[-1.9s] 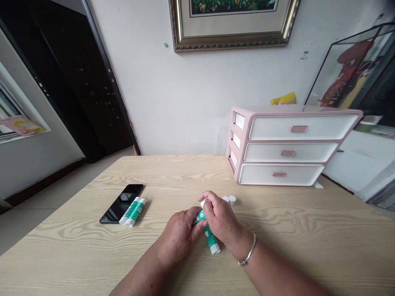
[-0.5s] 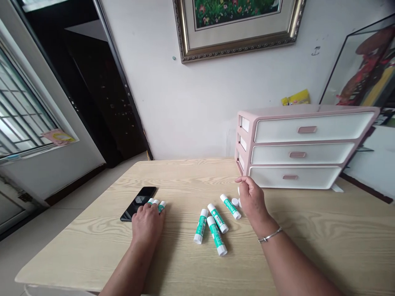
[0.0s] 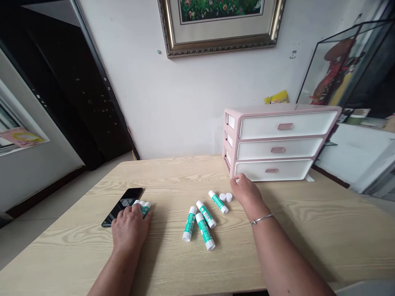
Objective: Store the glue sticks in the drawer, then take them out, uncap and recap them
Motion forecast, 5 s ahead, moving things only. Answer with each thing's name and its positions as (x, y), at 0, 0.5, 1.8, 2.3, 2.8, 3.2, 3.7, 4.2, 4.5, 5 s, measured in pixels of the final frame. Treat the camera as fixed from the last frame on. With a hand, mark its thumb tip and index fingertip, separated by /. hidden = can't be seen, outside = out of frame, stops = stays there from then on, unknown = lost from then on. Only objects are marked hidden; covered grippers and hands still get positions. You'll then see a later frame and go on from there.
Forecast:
green and white glue stick: (189, 224) (189, 224) (186, 212) (200, 216) (165, 220) (152, 214) (151, 214) (151, 215) (151, 214) (149, 218)
white glue stick cap: (193, 210) (193, 210) (192, 204) (201, 203) (223, 189) hidden hidden hidden hidden (242, 199)
left hand: (148, 210)/(140, 209) (165, 212)/(163, 213) (187, 216)/(187, 217) (206, 218)/(204, 226) (168, 218)/(166, 222) (153, 213)/(149, 214) (156, 213)/(151, 210) (156, 216)/(154, 212) (165, 217)/(164, 216) (206, 226)/(198, 223)
right hand: (234, 180)/(234, 180) (231, 191)/(230, 193) (202, 193)/(200, 197) (202, 201)/(194, 202) (226, 181)/(220, 182) (231, 175)/(226, 176) (239, 188)/(238, 184) (237, 193)/(236, 193) (212, 197)/(215, 202) (206, 197)/(206, 200)

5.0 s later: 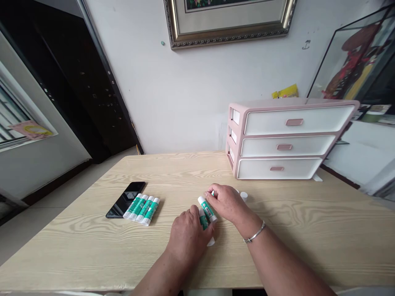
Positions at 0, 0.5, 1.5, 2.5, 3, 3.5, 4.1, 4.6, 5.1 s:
green and white glue stick: (205, 225) (193, 213) (189, 247) (159, 210) (155, 213) stops
green and white glue stick: (207, 209) (207, 209) (207, 209) (207, 209) (207, 209) (207, 210) (196, 206) (202, 209) (200, 226)
white glue stick cap: (200, 208) (199, 203) (235, 182) hidden hidden hidden (233, 189) stops
white glue stick cap: (201, 200) (201, 200) (201, 200) (201, 200) (201, 200) (201, 201) (201, 199) (203, 205) (204, 213)
left hand: (207, 222)/(199, 218) (192, 218)/(196, 209) (191, 229)/(193, 242) (167, 209)/(160, 205) (197, 222)/(199, 212) (215, 222)/(214, 209) (192, 205)/(193, 208) (207, 214)/(204, 212) (202, 221)/(205, 237)
right hand: (208, 193)/(207, 196) (200, 194)/(202, 202) (234, 175)/(229, 175) (234, 174)/(231, 172) (234, 182)/(232, 179) (220, 182)/(218, 184) (205, 191)/(204, 193) (206, 192)/(201, 192) (207, 197)/(200, 199)

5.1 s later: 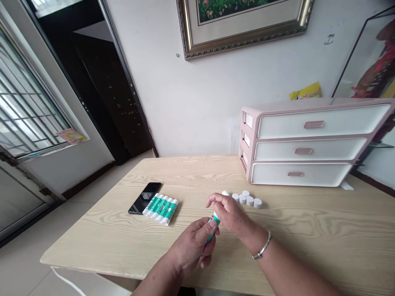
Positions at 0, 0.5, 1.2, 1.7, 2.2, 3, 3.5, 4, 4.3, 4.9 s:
green and white glue stick: (213, 226) (182, 213) (179, 215) (176, 216) stops
green and white glue stick: (232, 203) (232, 203) (232, 203) (232, 203) (223, 202) (217, 214) (214, 230) (217, 256) (203, 227) (199, 219)
white glue stick cap: (217, 215) (238, 190) hidden hidden hidden (254, 198) stops
white glue stick cap: (225, 194) (225, 194) (225, 194) (225, 194) (226, 195) hidden hidden (251, 186) (249, 188) (246, 193)
left hand: (215, 222)/(217, 238) (182, 213)/(179, 214) (191, 215)/(189, 208) (233, 223)/(236, 208) (228, 211)/(227, 205) (220, 215)/(218, 216) (218, 223)/(223, 235) (217, 243)/(223, 264) (212, 230)/(209, 232) (201, 221)/(201, 219)
right hand: (219, 200)/(212, 202) (240, 182)/(233, 183) (252, 174)/(250, 174) (256, 190)/(252, 190) (244, 184)/(240, 187) (220, 195)/(215, 197) (215, 206)/(206, 209) (251, 176)/(243, 177) (256, 181)/(258, 178) (251, 191)/(248, 190)

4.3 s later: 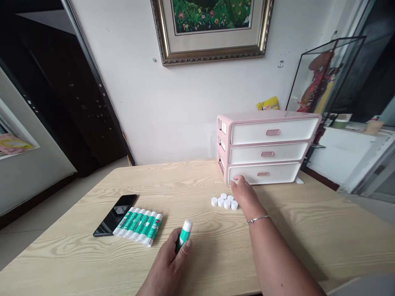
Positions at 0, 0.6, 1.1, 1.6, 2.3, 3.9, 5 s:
green and white glue stick: (128, 222) (128, 222) (128, 222) (128, 222) hidden (164, 227) (149, 236)
green and white glue stick: (135, 224) (135, 224) (135, 224) (135, 224) hidden (166, 236) (159, 244)
green and white glue stick: (141, 225) (141, 225) (141, 225) (141, 225) hidden (187, 220) (187, 219)
green and white glue stick: (147, 228) (147, 228) (147, 228) (147, 228) hidden (186, 228) (179, 224)
green and white glue stick: (154, 229) (154, 229) (154, 229) (154, 229) (154, 229) (192, 239) (185, 237)
green and white glue stick: (183, 237) (180, 229) (179, 232) (180, 233) (173, 234) (171, 247) (162, 254)
white glue stick cap: (226, 191) (224, 195) (220, 196) stops
left hand: (192, 238)/(190, 241) (182, 231)/(182, 228) (182, 233)/(182, 232) (181, 232)/(179, 229) (148, 214)/(139, 208) (177, 244)/(175, 206) (136, 219)/(147, 227)
right hand: (232, 182)/(234, 180) (229, 193)/(226, 192) (227, 195)/(224, 191) (225, 194)/(225, 193) (210, 196)/(208, 194) (187, 239)/(177, 207) (189, 213)/(188, 219)

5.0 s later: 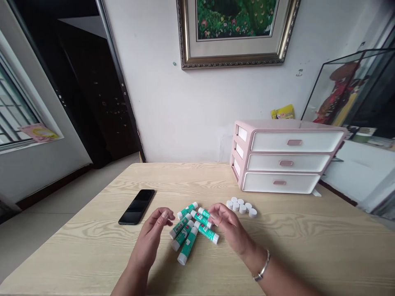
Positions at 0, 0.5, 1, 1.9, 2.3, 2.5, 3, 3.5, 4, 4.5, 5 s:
left hand: (167, 211)/(173, 220) (160, 183)/(171, 222) (153, 166)/(162, 205) (150, 173)/(157, 214) (147, 174)/(156, 219) (145, 171)/(156, 215) (149, 172)/(159, 213) (148, 174)/(160, 213) (152, 178)/(163, 213) (181, 194)/(176, 202) (186, 211)/(191, 207)
right hand: (213, 211)/(210, 217) (224, 175)/(225, 209) (235, 157)/(232, 188) (232, 163)/(231, 199) (236, 162)/(234, 201) (237, 159)/(235, 197) (235, 160)/(233, 196) (233, 162)/(232, 196) (230, 165)/(229, 198) (229, 177)/(234, 187) (236, 195)/(230, 192)

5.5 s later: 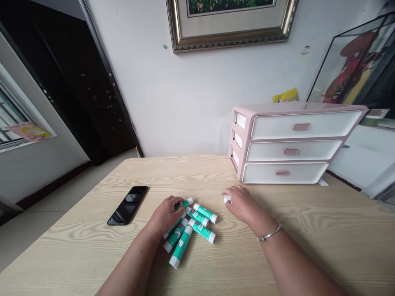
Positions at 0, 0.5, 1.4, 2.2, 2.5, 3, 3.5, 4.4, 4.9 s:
green and white glue stick: (183, 205) (183, 205) (178, 196) (190, 199) (192, 202) (193, 203) (192, 204) (189, 205) (177, 205)
white glue stick cap: (227, 199) (225, 199) (207, 200) (207, 194) (206, 194) (204, 196) (202, 197) (198, 200) (181, 194)
left hand: (182, 208)/(187, 204) (184, 208)/(188, 202) (181, 196)/(180, 195) (195, 204)/(196, 199) (197, 208)/(200, 201) (200, 208)/(202, 202) (200, 209)/(202, 202) (199, 207)/(200, 208) (182, 189)/(184, 210)
right hand: (230, 201)/(222, 195) (227, 199)/(221, 195) (209, 201)/(205, 193) (208, 193)/(206, 188) (208, 194)/(206, 186) (207, 197)/(204, 190) (205, 200)/(203, 192) (202, 206)/(199, 193) (207, 198)/(203, 194)

